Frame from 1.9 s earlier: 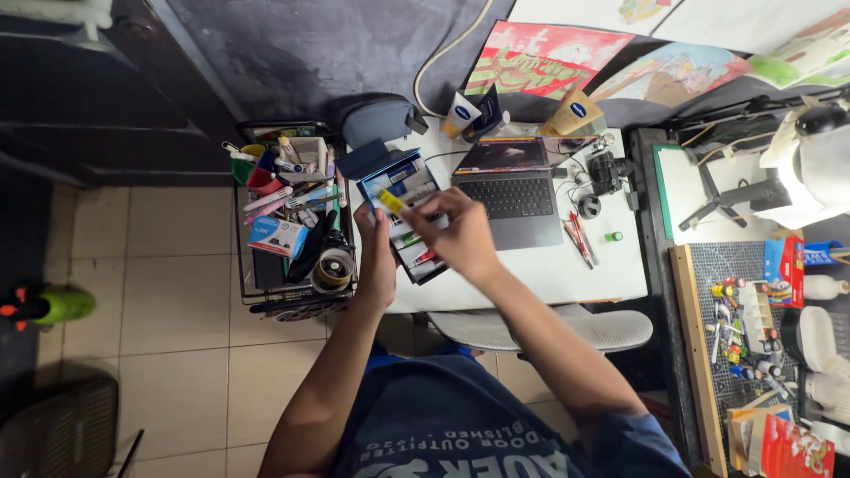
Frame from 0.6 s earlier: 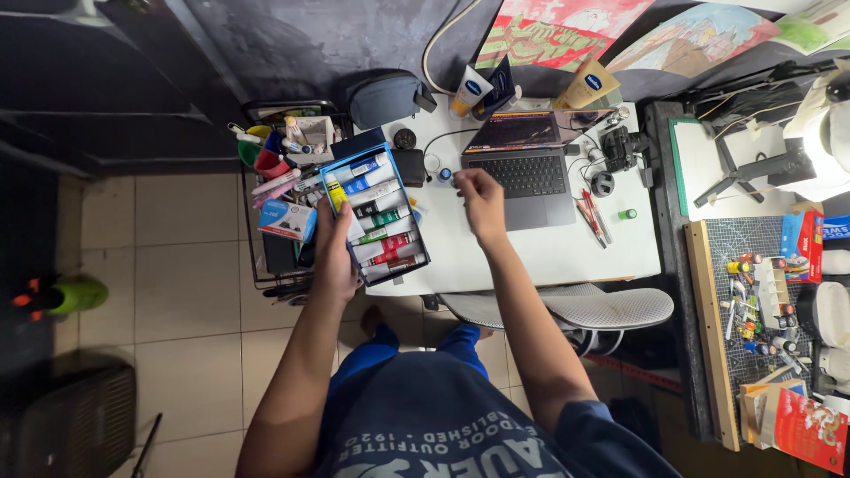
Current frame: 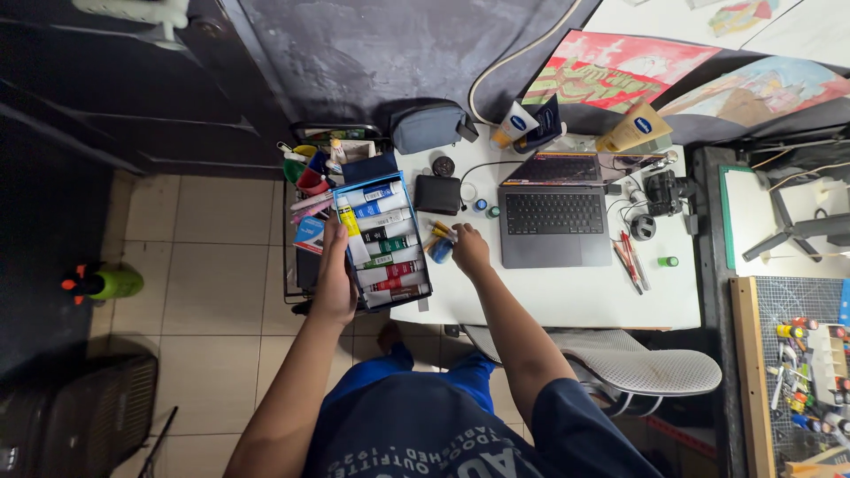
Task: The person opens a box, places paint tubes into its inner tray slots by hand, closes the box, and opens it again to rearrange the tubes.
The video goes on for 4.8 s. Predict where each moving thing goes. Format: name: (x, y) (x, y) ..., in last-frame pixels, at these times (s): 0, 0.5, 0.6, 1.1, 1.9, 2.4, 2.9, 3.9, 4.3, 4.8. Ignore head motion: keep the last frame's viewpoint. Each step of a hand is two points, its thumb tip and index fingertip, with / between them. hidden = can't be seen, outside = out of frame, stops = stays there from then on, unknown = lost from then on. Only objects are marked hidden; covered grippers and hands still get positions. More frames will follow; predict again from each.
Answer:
blue box with hinged lid: (381, 242) (408, 236) (416, 231) (444, 235) (438, 237) (426, 233) (397, 232) (376, 216) (412, 228) (433, 229)
yellow paint tube: (349, 223) (381, 216) (391, 212) (423, 213) (415, 216) (398, 212) (364, 215) (346, 204) (384, 211) (405, 212)
ochre paint tube: (442, 232) (457, 227) (470, 215) (446, 251) (428, 269) (411, 271) (380, 270) (367, 259) (399, 266) (416, 269)
yellow paint tube: (441, 226) (441, 226) (441, 226) (441, 226) (441, 226) (441, 226) (441, 226) (456, 224) (485, 218) (492, 230)
dark blue paint tube: (376, 194) (406, 190) (417, 185) (447, 190) (440, 189) (423, 184) (388, 185) (366, 173) (408, 184) (429, 186)
left hand: (342, 229)/(354, 208) (373, 222)/(383, 208) (384, 219)/(393, 205) (416, 233)/(412, 205) (428, 266)/(411, 204) (406, 260)/(400, 205) (372, 255)/(370, 205) (367, 230)/(350, 193) (381, 225)/(384, 200) (413, 232)/(404, 200)
right hand: (457, 245)/(452, 232) (467, 227)/(470, 227) (481, 218)/(483, 218) (458, 227)/(468, 211) (444, 266)/(434, 234) (445, 267)/(441, 244) (468, 219)/(468, 215) (449, 239)/(455, 233) (473, 233)/(476, 224) (478, 246)/(481, 233)

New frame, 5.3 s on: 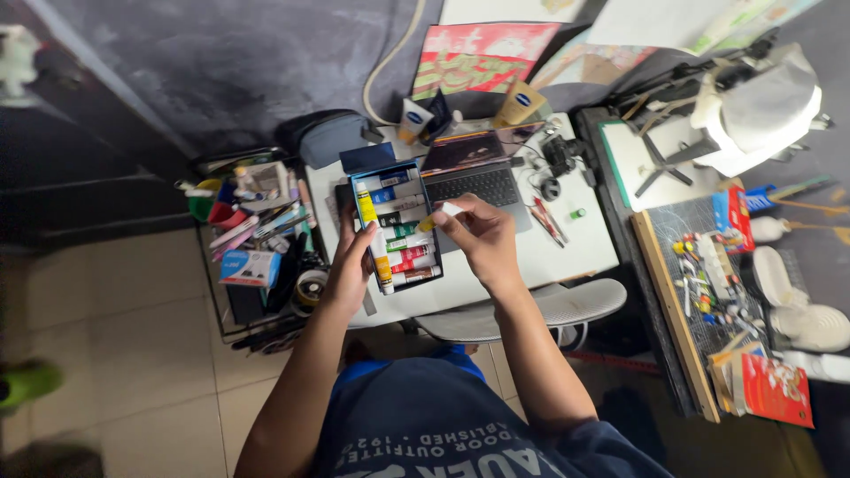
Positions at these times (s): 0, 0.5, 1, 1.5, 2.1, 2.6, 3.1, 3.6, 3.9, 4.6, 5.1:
blue box with hinged lid: (396, 226) (399, 244) (424, 248) (577, 401) outside outside outside outside outside outside outside
yellow paint tube: (367, 208) (370, 226) (397, 224) (582, 372) outside outside outside hidden hidden hidden hidden
ochre paint tube: (382, 268) (383, 282) (403, 288) (534, 416) outside outside outside hidden hidden hidden hidden
yellow paint tube: (433, 220) (399, 239) (416, 253) (582, 413) outside outside outside hidden hidden hidden hidden
dark blue paint tube: (392, 179) (397, 198) (428, 199) (618, 370) outside outside outside hidden hidden hidden hidden
left hand: (371, 226)/(360, 196) (378, 243)/(364, 207) (407, 254)/(394, 207) (563, 407)/(580, 347) outside outside outside outside outside/(488, 461) outside outside
right hand: (439, 221)/(438, 213) (403, 219)/(406, 200) (428, 240)/(428, 210) (584, 430)/(613, 412) outside outside outside outside outside outside outside

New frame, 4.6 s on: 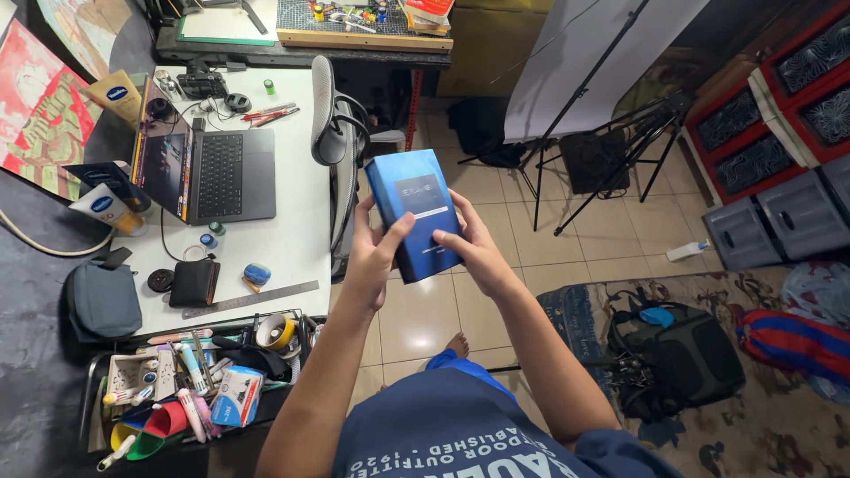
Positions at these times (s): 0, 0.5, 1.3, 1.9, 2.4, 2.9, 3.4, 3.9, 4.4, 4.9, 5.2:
blue box with hinged lid: (416, 215) (428, 215) (402, 228) (404, 240) (404, 242) (413, 255) (428, 286) (457, 311) (470, 293) (485, 276) (479, 266)
ochre paint tube: hidden hidden hidden hidden hidden (429, 317) (429, 317) (429, 317) (429, 317) (525, 273) (527, 254)
dark blue paint tube: hidden hidden hidden (403, 199) (397, 201) (411, 215) (424, 248) (442, 281) (451, 276) (477, 260) (473, 251)
left hand: (407, 220)/(382, 192) (429, 241)/(403, 190) (387, 234)/(375, 209) (377, 235)/(423, 222) (396, 245)/(397, 228) (400, 247)/(404, 237) (429, 290)/(422, 271) (456, 307)/(443, 301) (472, 292)/(457, 291) (485, 277)/(472, 273) (480, 267)/(469, 262)
right hand: (437, 236)/(441, 189) (439, 251)/(440, 200) (426, 279)/(436, 220) (400, 116)/(406, 106) (423, 193)/(424, 185) (428, 252)/(427, 233) (462, 283)/(460, 262) (530, 287)/(523, 284) (541, 300)/(537, 303) (526, 317)/(534, 314) (543, 305)/(547, 294)

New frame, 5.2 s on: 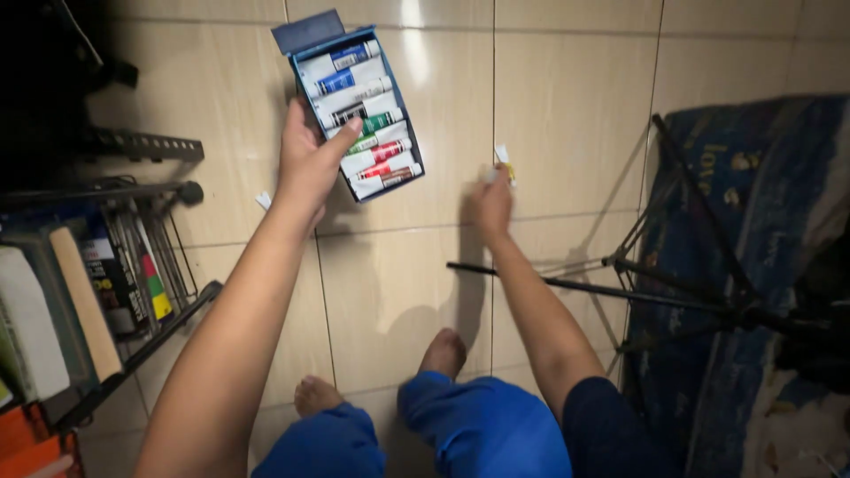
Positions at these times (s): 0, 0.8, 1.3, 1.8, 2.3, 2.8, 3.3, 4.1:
blue box with hinged lid: (357, 114) (349, 108) (328, 123) (366, 216) outside outside hidden hidden
yellow paint tube: (506, 166) hidden hidden (523, 159) (530, 283) outside hidden hidden
yellow paint tube: (264, 202) hidden hidden (496, 139) outside outside hidden hidden
dark blue paint tube: (348, 57) (329, 43) (306, 55) (359, 130) outside outside hidden hidden
left hand: (357, 121)/(333, 89) (344, 114)/(313, 83) (329, 130)/(295, 100) (346, 213)/(332, 180) outside outside unknown
right hand: (483, 182)/(499, 164) (317, 222)/(316, 195) (347, 219)/(352, 209) (522, 139)/(530, 135) outside unknown

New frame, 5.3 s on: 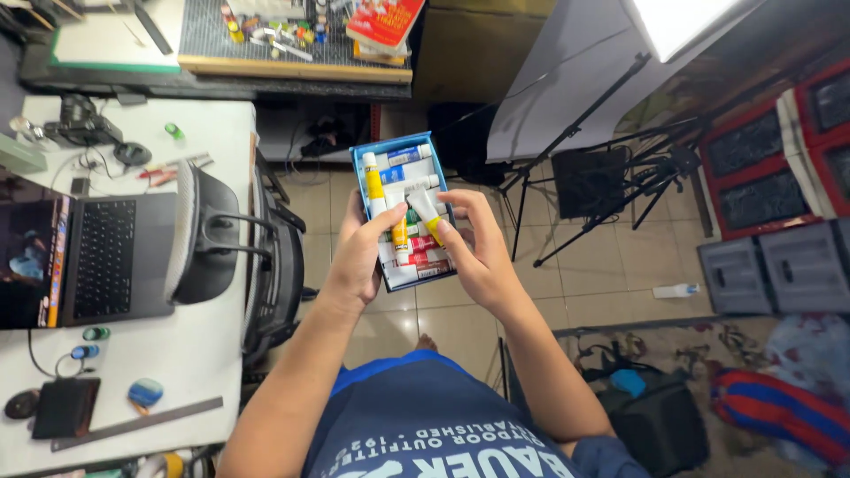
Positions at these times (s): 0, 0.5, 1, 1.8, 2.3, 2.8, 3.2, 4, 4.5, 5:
blue box with hinged lid: (406, 211) (390, 228) (379, 217) (353, 183) (347, 177) (341, 177) (350, 181) (375, 180) (400, 190) (378, 184)
yellow paint tube: (429, 218) (411, 242) hidden hidden hidden hidden hidden hidden hidden hidden
ochre paint tube: (398, 230) (374, 235) hidden hidden hidden hidden hidden hidden hidden hidden
dark blue paint tube: (402, 157) (399, 174) hidden hidden hidden hidden hidden hidden hidden hidden
left hand: (400, 207)/(392, 184) (364, 192)/(394, 187) (295, 168)/(372, 178) (349, 188)/(331, 166) (344, 186)/(325, 148) (300, 169)/(312, 146) (307, 173)/(319, 151) (331, 179)/(349, 160) (367, 214)/(362, 157) (335, 188)/(354, 166)
right hand: (439, 230)/(441, 200) (453, 142)/(412, 143) (439, 186)/(401, 190) (398, 231)/(407, 190) (390, 237)/(408, 203) (402, 231)/(418, 223) (409, 232)/(428, 233) (424, 236)/(439, 188) (444, 244)/(434, 177) (388, 259)/(431, 181)

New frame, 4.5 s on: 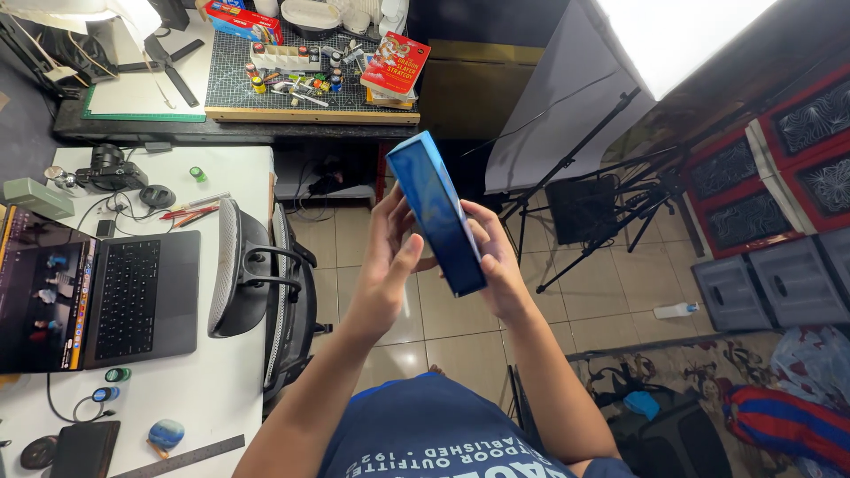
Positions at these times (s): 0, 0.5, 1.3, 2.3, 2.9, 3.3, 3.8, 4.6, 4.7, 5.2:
blue box with hinged lid: (437, 215) (415, 212) (417, 228) (425, 254) (426, 256) (429, 258) (431, 260) (437, 265) stops
yellow paint tube: hidden hidden hidden (452, 275) (454, 282) (459, 280) (460, 280) (464, 290) stops
ochre paint tube: hidden hidden hidden (416, 270) (413, 280) (420, 289) (421, 282) (425, 289) stops
yellow paint tube: hidden hidden hidden (399, 221) (399, 221) (405, 224) (405, 229) (415, 233) stops
dark blue paint tube: hidden hidden hidden (435, 205) (436, 206) (441, 209) (461, 198) (464, 217) (464, 216) (450, 217)
left hand: (413, 238)/(400, 189) (377, 219)/(389, 198) (365, 226)/(381, 208) (400, 241)/(399, 218) (406, 246)/(403, 221) (428, 262)/(405, 224) (415, 249)/(407, 228) (408, 249)/(415, 227) (407, 246)/(415, 226) (420, 253)/(416, 227)
right hand: (484, 260)/(461, 202) (429, 280)/(463, 205) (439, 278)/(456, 247) (430, 272)/(427, 221) (434, 268)/(432, 239) (458, 225)/(460, 204) (481, 205)/(482, 196) (481, 230)/(487, 215) (482, 230)/(488, 215) (467, 226)/(467, 212)

